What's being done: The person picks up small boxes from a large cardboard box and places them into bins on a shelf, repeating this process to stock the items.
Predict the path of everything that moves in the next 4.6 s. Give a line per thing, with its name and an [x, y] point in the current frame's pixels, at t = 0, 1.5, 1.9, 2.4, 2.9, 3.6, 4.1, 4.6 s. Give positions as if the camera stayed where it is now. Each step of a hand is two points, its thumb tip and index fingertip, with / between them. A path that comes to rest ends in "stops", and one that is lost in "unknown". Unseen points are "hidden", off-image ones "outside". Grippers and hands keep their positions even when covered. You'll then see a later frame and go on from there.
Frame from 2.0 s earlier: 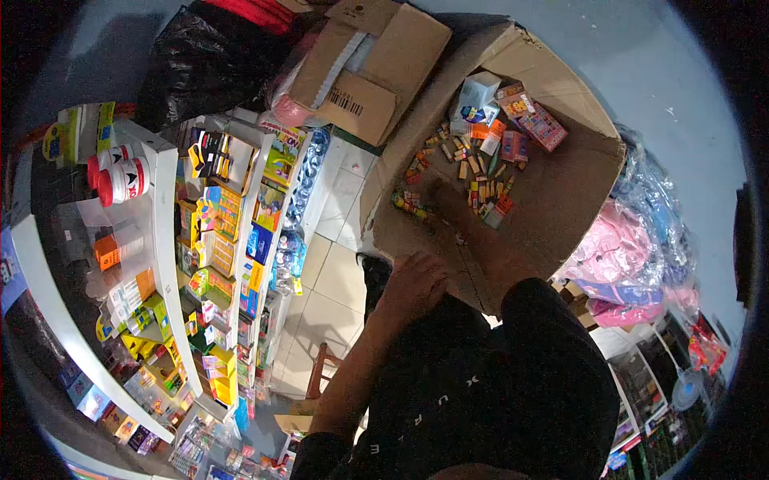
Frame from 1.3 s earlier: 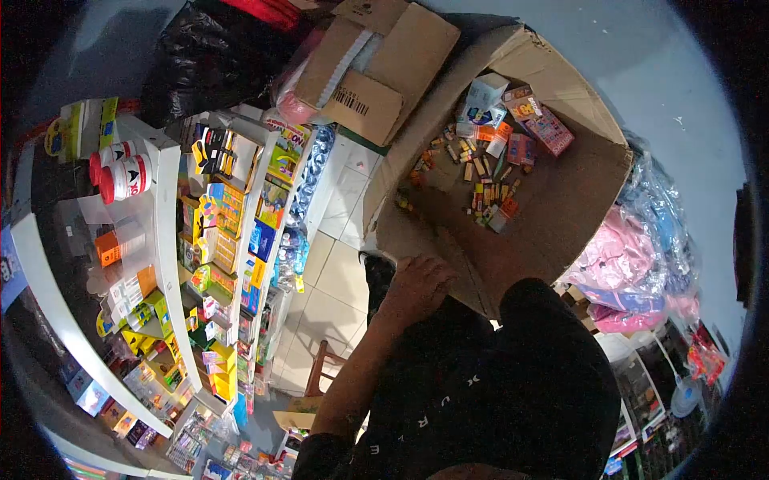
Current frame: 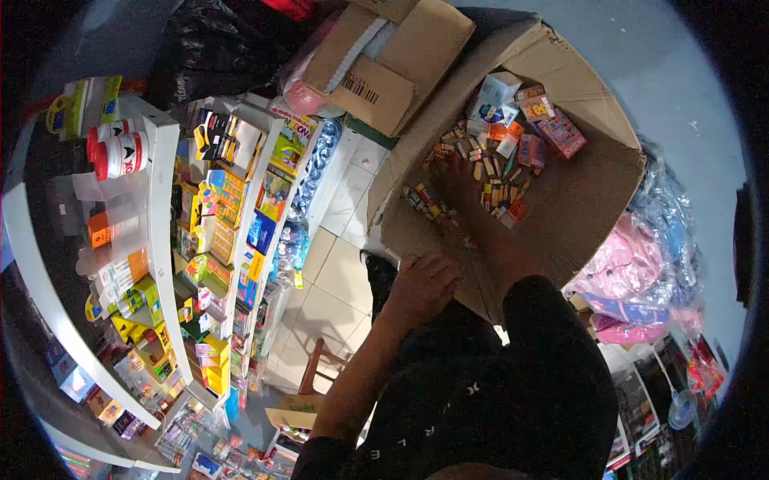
handful of small erasers: hidden [491, 238] [487, 258] [471, 276] [378, 310] [264, 384] [267, 381] [275, 382]
small orange eraser: hidden hidden hidden hidden hidden [244, 367] [251, 353] [275, 261]
left hand: [455, 286]/[458, 275] [487, 208]/[502, 211] [497, 215]/[507, 221] [473, 223]/[495, 227] [359, 280]/[380, 277] [240, 374]/[254, 365] [246, 371]/[257, 362] [255, 371]/[264, 362]
right hand: [446, 180]/[444, 161] [489, 247]/[497, 222] [490, 268]/[497, 251] [469, 290]/[469, 269] [383, 319]/[370, 298] [235, 364]/[240, 359] [248, 352]/[249, 346] [273, 261]/[275, 256]

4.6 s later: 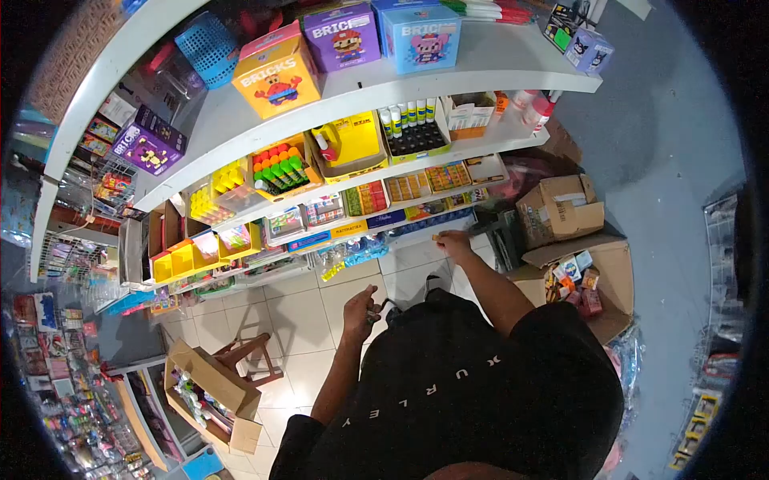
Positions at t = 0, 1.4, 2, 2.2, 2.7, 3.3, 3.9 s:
handful of small erasers: [371, 314] [387, 302] [385, 300] [378, 291] [379, 245] [387, 256] [341, 293]
small orange eraser: [435, 238] [422, 185] [424, 185] hidden hidden hidden hidden
small pink-white eraser: hidden hidden hidden hidden hidden [397, 254] [362, 230]
left hand: [369, 289]/[376, 290] [376, 278]/[381, 282] [372, 276]/[380, 279] [359, 270]/[372, 268] [360, 229]/[375, 220] [371, 239]/[380, 232] [326, 282]/[328, 284]
right hand: [437, 236]/[438, 235] [426, 193]/[425, 186] [429, 202]/[425, 194] [426, 201]/[425, 190] [405, 229]/[402, 222] [401, 258]/[397, 249] [363, 231]/[364, 229]

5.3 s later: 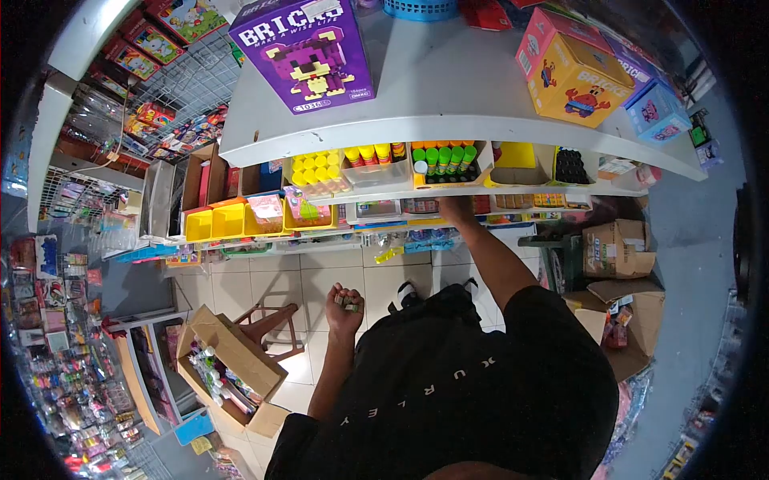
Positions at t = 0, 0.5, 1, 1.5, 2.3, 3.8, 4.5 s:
handful of small erasers: [348, 302] [348, 304] [348, 307] [348, 310] [349, 315] [347, 316] [350, 324]
left hand: [335, 286]/[338, 289] [335, 288]/[338, 291] [335, 291]/[338, 293] [336, 295]/[338, 298] [335, 299]/[338, 302] [335, 300]/[337, 304] [338, 309]/[340, 312]
right hand: [440, 199]/[441, 188] [446, 201]/[444, 191] [438, 198]/[438, 188] [438, 183]/[441, 172] [437, 181]/[439, 168] [431, 189]/[436, 177] [434, 188]/[437, 180]

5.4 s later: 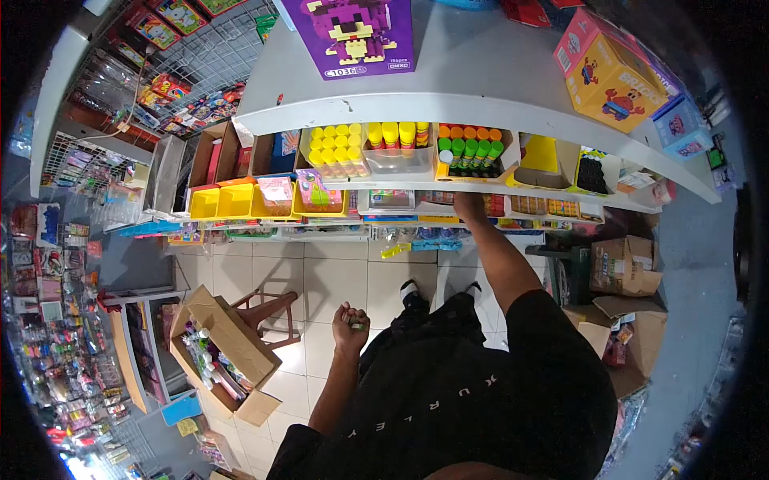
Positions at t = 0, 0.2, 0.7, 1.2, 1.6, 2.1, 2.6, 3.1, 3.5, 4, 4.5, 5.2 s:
handful of small erasers: [356, 322] [353, 322] [359, 315] [393, 262] [406, 264] [400, 287] [396, 334] [407, 331] [408, 322] [431, 268] [452, 257] [378, 313]
small green eraser: hidden hidden hidden [402, 259] [409, 261] [480, 245] hidden hidden hidden hidden hidden hidden
small pink-white eraser: hidden hidden hidden hidden hidden hidden hidden hidden hidden hidden [459, 266] [443, 198]
left hand: [343, 305]/[346, 308] [342, 305]/[344, 309] [344, 297]/[349, 301] [377, 238]/[396, 235] [393, 238]/[408, 239] [391, 269]/[394, 274] [380, 322]/[386, 324] [391, 318]/[395, 321] [393, 307]/[397, 310] [409, 250]/[428, 251] [429, 233]/[450, 235] [363, 305]/[374, 311]
right hand: [459, 193]/[459, 180] [456, 193]/[459, 181] [458, 207]/[458, 188] [411, 269]/[408, 255] [420, 271]/[418, 264] [481, 248]/[484, 244] unknown

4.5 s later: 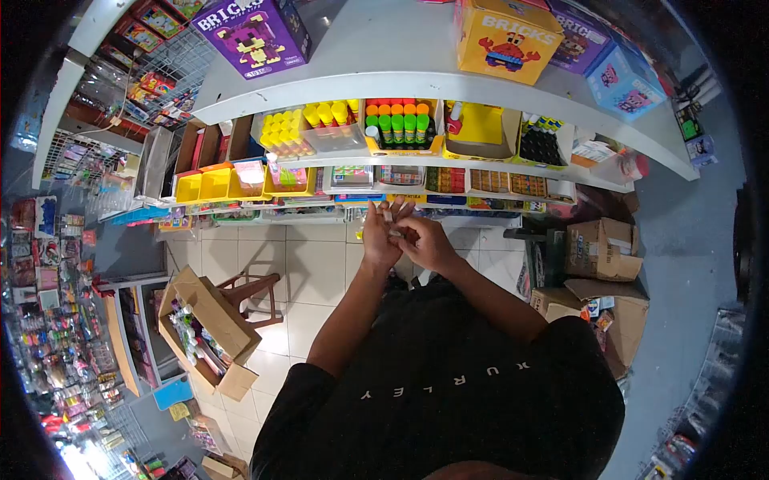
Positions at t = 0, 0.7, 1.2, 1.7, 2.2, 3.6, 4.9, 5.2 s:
handful of small erasers: [392, 226] [334, 283] [307, 283] [315, 247] [350, 208] hidden hidden hidden
small pink-white eraser: [395, 233] [403, 177] hidden hidden hidden hidden hidden hidden
left hand: [370, 204]/[389, 205] [322, 276]/[330, 280] [293, 275]/[300, 281] [299, 237]/[313, 236] [320, 199]/[354, 192] [293, 260]/[314, 255] [296, 260]/[316, 256] [301, 258]/[319, 253]
right hand: [395, 239]/[398, 225] [403, 176]/[405, 178] [400, 167]/[402, 158] [394, 165]/[398, 158] [350, 213]/[351, 202] [407, 152]/[415, 140] [402, 159]/[409, 153] [393, 163]/[400, 160]

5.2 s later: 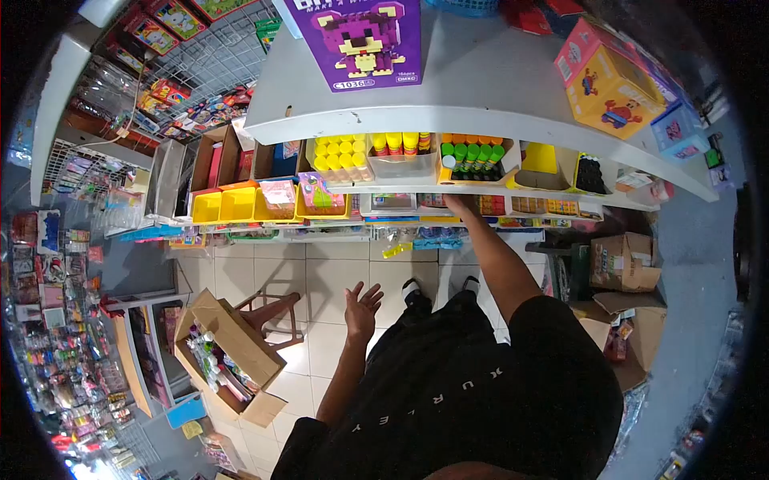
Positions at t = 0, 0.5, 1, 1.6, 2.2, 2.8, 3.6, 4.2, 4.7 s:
left hand: [347, 288]/[363, 281] [417, 253]/[424, 252] [570, 307]/[566, 302] [622, 359]/[619, 354] [620, 355]/[617, 352] [615, 357]/[613, 352] [605, 363]/[601, 359] [603, 363]/[603, 360] [598, 364]/[600, 360]
right hand: [438, 186]/[443, 182] [493, 307]/[495, 301] [581, 336]/[581, 333] [616, 368]/[616, 364] [620, 363]/[620, 359] [621, 371]/[621, 366] [584, 356]/[584, 349] [575, 334]/[576, 327] [583, 327]/[586, 323]

